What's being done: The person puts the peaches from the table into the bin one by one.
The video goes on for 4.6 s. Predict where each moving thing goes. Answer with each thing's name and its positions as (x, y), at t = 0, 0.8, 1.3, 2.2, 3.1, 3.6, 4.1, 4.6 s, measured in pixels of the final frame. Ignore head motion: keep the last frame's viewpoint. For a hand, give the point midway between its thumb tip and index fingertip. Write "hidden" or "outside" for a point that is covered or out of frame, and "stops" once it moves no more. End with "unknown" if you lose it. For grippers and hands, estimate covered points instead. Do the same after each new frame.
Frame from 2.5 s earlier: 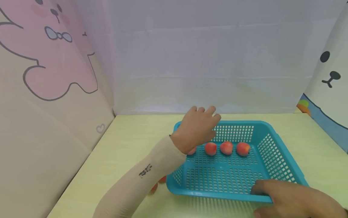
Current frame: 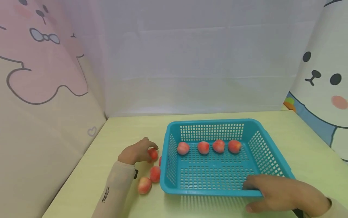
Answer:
red peach: (153, 155) (148, 145) (149, 137) (204, 122) (241, 136) (240, 150) (240, 163) (242, 164)
left hand: (154, 156) (150, 146) (153, 137) (206, 122) (240, 139) (243, 150) (242, 163) (244, 166)

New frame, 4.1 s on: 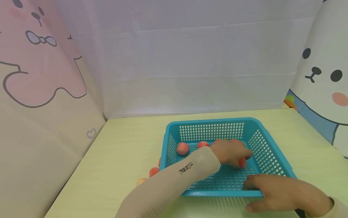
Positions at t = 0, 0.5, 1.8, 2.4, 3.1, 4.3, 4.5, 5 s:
yellow and red peach: (142, 182) (142, 182) (142, 182) (142, 182) (142, 182) (144, 174) (144, 167) (148, 153)
left hand: (243, 163) (245, 165) (246, 143) (170, 143) (150, 154) (146, 173) (147, 167) (151, 156)

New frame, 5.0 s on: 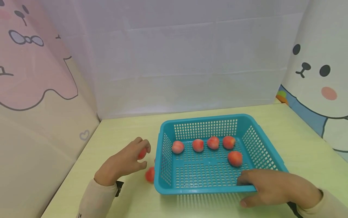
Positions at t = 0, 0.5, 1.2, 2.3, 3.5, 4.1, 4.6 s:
yellow and red peach: (141, 153) (142, 148) (149, 147) (220, 135) hidden (220, 159) (221, 159)
left hand: (145, 156) (147, 148) (158, 146) (220, 135) unknown

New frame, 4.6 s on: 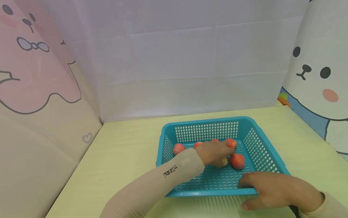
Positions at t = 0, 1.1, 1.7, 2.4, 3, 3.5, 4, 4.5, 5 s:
pinkish red peach: hidden hidden hidden hidden hidden hidden hidden (149, 149) (160, 140)
left hand: (224, 158) (177, 129) (137, 141) (138, 141) (152, 154) (164, 163) (165, 165) (151, 151) (162, 140)

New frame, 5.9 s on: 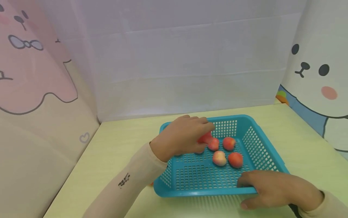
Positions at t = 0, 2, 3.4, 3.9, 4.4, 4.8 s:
pinkish red peach: (204, 137) hidden (203, 161) stops

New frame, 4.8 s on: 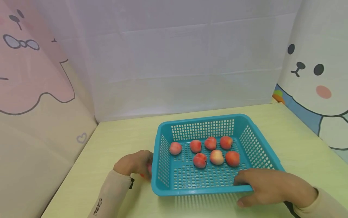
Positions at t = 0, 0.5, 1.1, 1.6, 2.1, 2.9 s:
red peach: (148, 171) (142, 151) (147, 141) (158, 145) (181, 143) (190, 145)
left hand: (150, 174) (148, 154) (151, 143) (164, 148) (184, 146) (194, 148)

